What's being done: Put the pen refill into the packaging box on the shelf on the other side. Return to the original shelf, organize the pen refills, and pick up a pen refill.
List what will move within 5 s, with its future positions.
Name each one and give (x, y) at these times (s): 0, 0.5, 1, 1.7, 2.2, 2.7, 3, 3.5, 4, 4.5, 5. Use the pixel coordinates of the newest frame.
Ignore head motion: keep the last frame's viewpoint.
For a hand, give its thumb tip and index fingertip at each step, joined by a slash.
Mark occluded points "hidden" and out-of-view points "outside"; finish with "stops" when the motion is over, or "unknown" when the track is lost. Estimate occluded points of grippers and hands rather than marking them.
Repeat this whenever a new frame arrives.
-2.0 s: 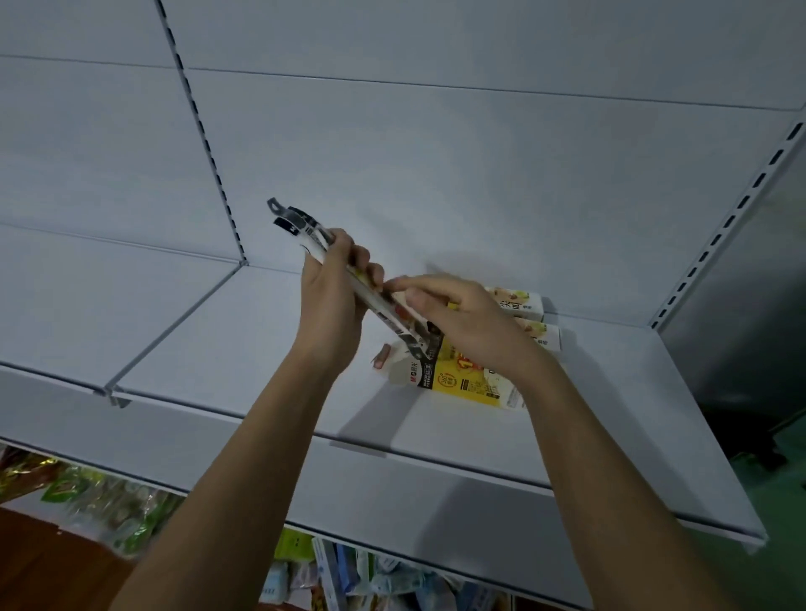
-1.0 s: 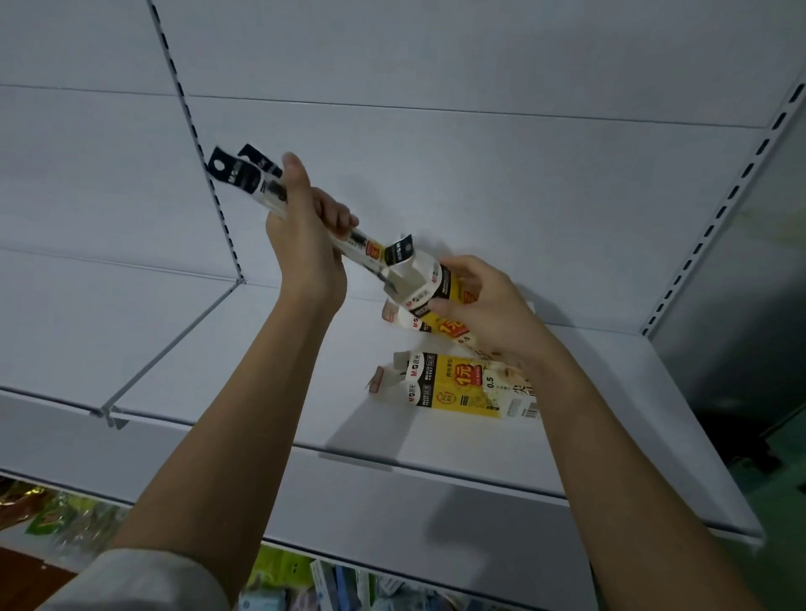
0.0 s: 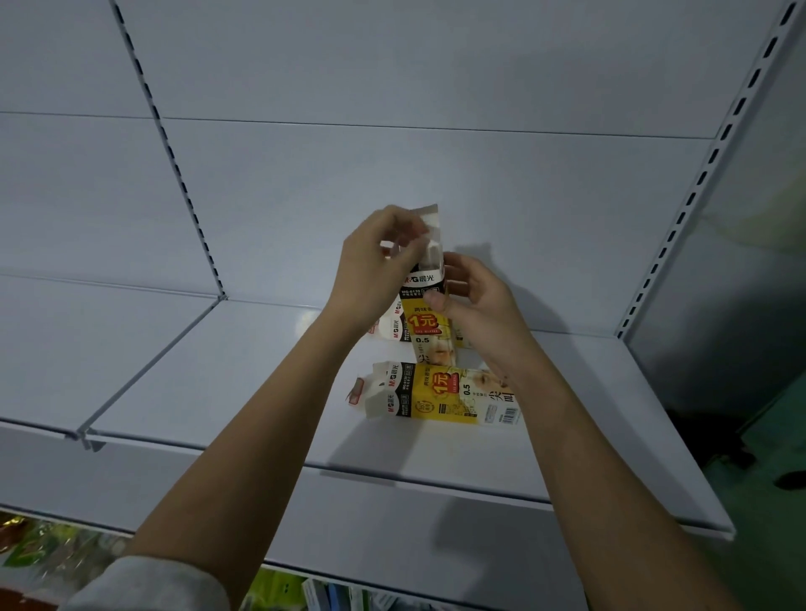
yellow and white refill box: (426, 315) (459, 335) (460, 346) (460, 346) hidden hidden hidden hidden hidden hidden hidden
left hand: (420, 239)/(422, 233) (392, 336)/(403, 329) (378, 355)/(384, 365) outside outside outside outside outside outside outside outside
right hand: (422, 293)/(433, 255) (423, 351)/(417, 318) (431, 351)/(421, 342) (320, 593)/(313, 604) outside outside outside outside outside outside outside

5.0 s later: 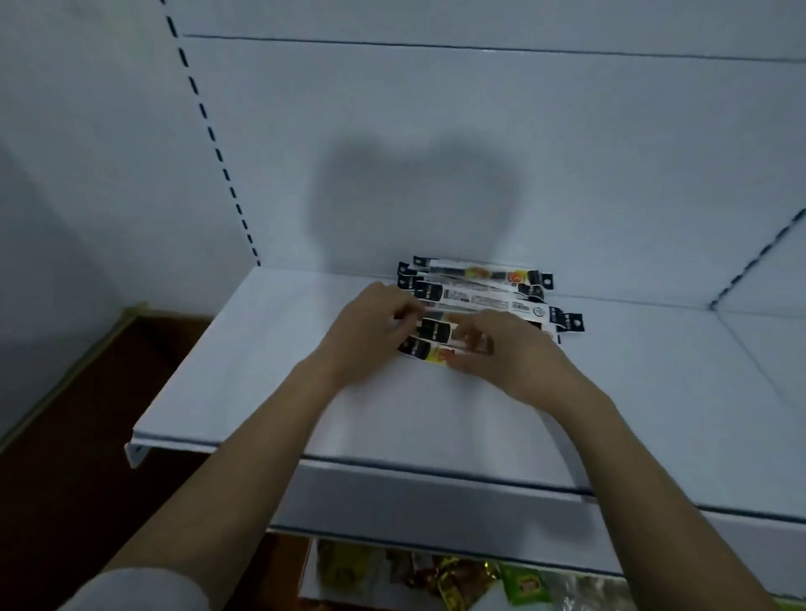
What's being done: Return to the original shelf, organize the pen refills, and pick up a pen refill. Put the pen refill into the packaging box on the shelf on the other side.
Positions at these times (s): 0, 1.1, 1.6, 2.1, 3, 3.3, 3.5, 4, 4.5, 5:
few black-tabbed pen refill packets: hidden (436, 269) (391, 256) (445, 333) (408, 268) (418, 294) (416, 293) (452, 305) outside outside
few black-tabbed pen refill packets: hidden (526, 291) (536, 257) (584, 280) (591, 288) (559, 299) (559, 290) (608, 337) outside hidden
left hand: (410, 317)/(420, 317) (408, 287)/(421, 275) (385, 272)/(394, 267) (461, 343)/(469, 322) (406, 271)/(407, 277) (439, 285)/(436, 329) (438, 295)/(444, 312) (452, 300)/(474, 303) outside outside
right hand: (449, 358)/(455, 342) (507, 295)/(508, 284) (546, 278)/(542, 277) (548, 278)/(561, 324) (559, 278)/(541, 291) (524, 296)/(546, 335) (532, 287)/(533, 334) (584, 330)/(590, 361) outside unknown

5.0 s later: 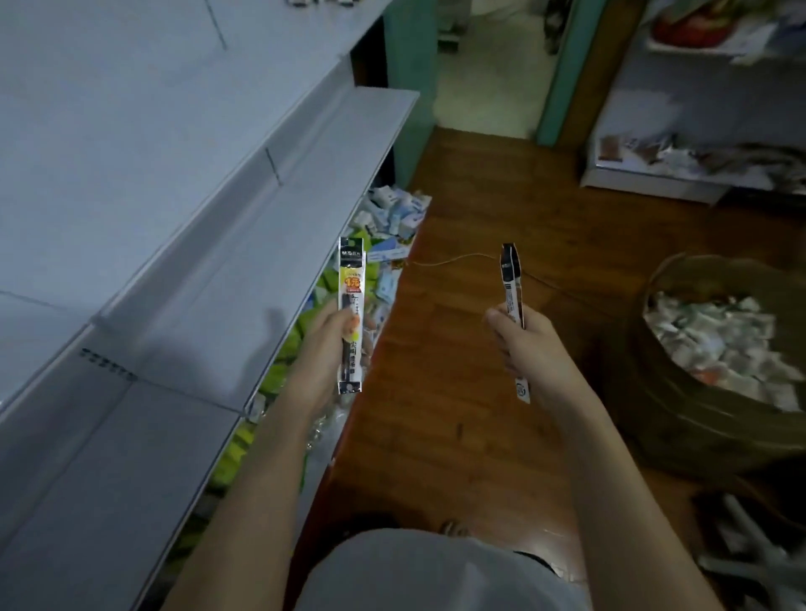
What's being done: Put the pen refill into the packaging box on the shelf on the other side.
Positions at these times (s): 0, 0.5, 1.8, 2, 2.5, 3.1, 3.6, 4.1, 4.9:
few black-tabbed pen refill packets: (351, 315) (405, 194) (439, 26) (438, 7) outside outside outside outside outside
few black-tabbed pen refill packets: (515, 321) (538, 196) (522, 16) outside outside outside outside outside outside
left hand: (352, 315)/(363, 304) (406, 198)/(418, 201) (440, 29)/(447, 20) (438, 8)/outside outside outside outside outside outside
right hand: (488, 312)/(487, 324) (520, 189)/(525, 205) (510, 16)/(510, 23) outside/(494, 6) outside outside outside outside outside

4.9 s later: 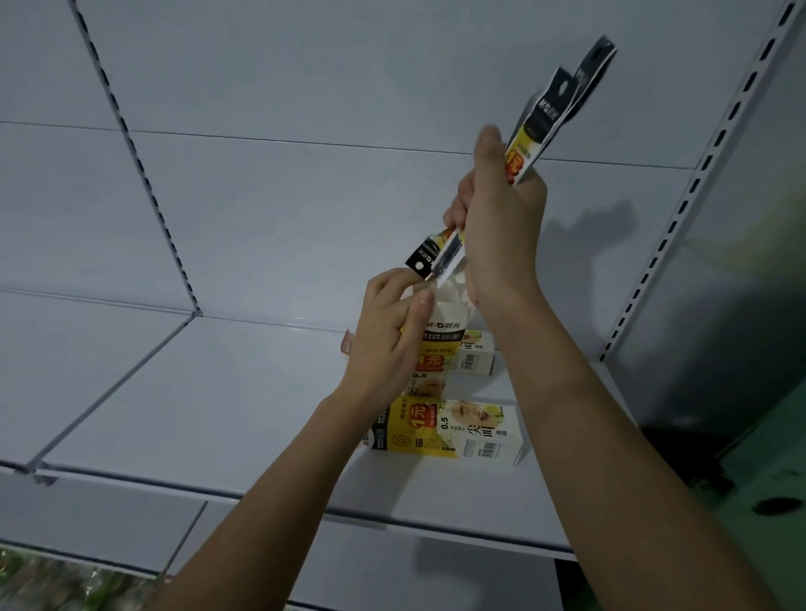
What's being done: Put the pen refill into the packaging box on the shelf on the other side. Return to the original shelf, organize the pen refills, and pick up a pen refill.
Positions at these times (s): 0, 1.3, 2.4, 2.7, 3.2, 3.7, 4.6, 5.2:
yellow and white refill box: (432, 353) (438, 352) (424, 351) (423, 352) (385, 330) (415, 378) (410, 367) (409, 405)
yellow and white refill box: (438, 428) (438, 428) (438, 428) (438, 428) (438, 428) (438, 433) (417, 408) (417, 449)
few black-tabbed pen refill packets: (500, 176) (463, 263) (419, 294) hidden hidden hidden hidden hidden
few black-tabbed pen refill packets: (521, 157) (476, 243) hidden hidden hidden hidden hidden hidden
left hand: (420, 288)/(440, 310) (460, 312)/(426, 261) (439, 310)/(405, 263) (434, 316)/(408, 271) (340, 295)/(335, 281) (422, 439)/(414, 360) (398, 418)/(383, 362) outside
right hand: (484, 132)/(486, 182) (418, 243)/(430, 280) (415, 281)/(412, 285) (395, 274)/(414, 328) (384, 367)/(400, 318) (419, 378)/(421, 349) (419, 378)/(425, 351) outside

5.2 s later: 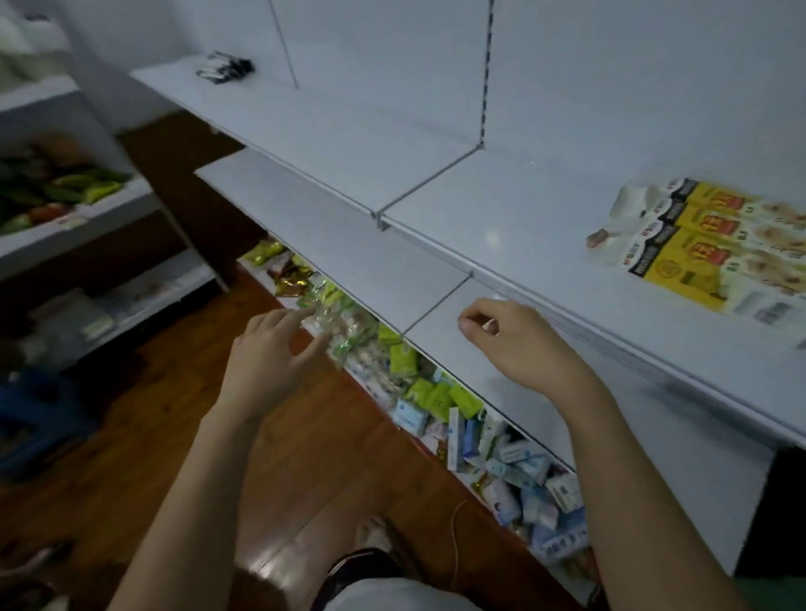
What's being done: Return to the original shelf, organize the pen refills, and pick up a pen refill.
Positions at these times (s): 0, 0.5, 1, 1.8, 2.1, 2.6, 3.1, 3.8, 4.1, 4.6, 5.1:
left hand: (332, 331)/(314, 308) (214, 397)/(210, 390) (121, 317)/(119, 315) (106, 202)/(108, 202) (114, 141)/(122, 142) (172, 70)/(177, 67) (196, 73)/(208, 75) (198, 74)/(210, 75) (197, 61)/(203, 65) (200, 74)/(209, 78) (193, 58)/(198, 59)
right hand: (464, 322)/(459, 328) (277, 366)/(285, 367) (158, 277)/(168, 279) (121, 181)/(132, 187) (120, 135)/(128, 142) (192, 66)/(191, 64) (218, 75)/(222, 72) (217, 74)/(224, 75) (217, 71)/(221, 72) (214, 62)/(219, 76) (220, 82)/(219, 63)

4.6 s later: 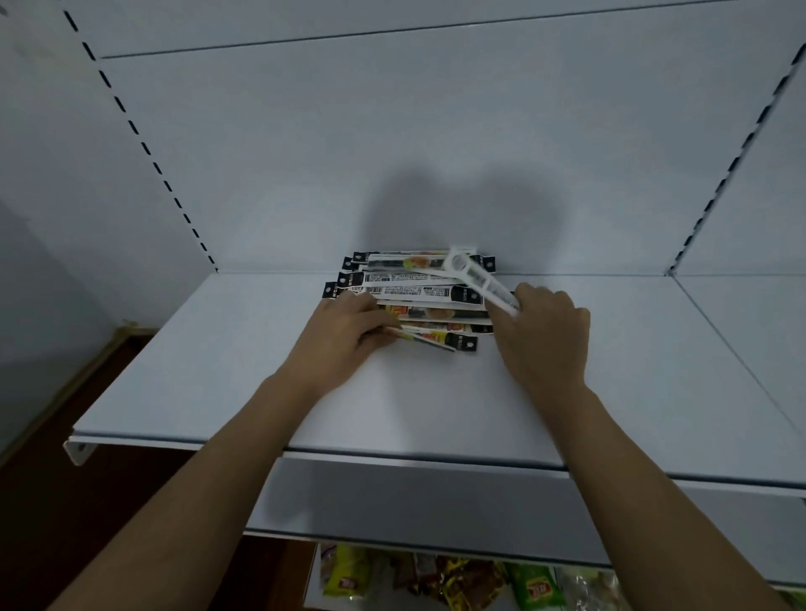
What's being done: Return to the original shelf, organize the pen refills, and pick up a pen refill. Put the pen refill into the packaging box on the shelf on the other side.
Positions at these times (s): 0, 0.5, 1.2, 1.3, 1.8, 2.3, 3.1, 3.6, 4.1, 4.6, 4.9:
white pen refill packets with black tabs: (397, 333) (370, 291) (345, 286) (332, 283) (314, 281) (387, 282) outside outside hidden hidden hidden
white pen refill packets with black tabs: (496, 291) (455, 327) (475, 285) (492, 279) (551, 288) (633, 380) hidden hidden hidden hidden hidden
left hand: (394, 331)/(394, 327) (377, 301)/(366, 295) (342, 292)/(345, 266) (335, 288)/(332, 271) (343, 281)/(338, 285) (388, 278)/(407, 287) outside outside unknown
right hand: (490, 292)/(516, 320) (463, 327)/(446, 284) (490, 305)/(475, 292) (483, 283)/(495, 293) (510, 270)/(513, 265) (609, 330)/(599, 337) unknown

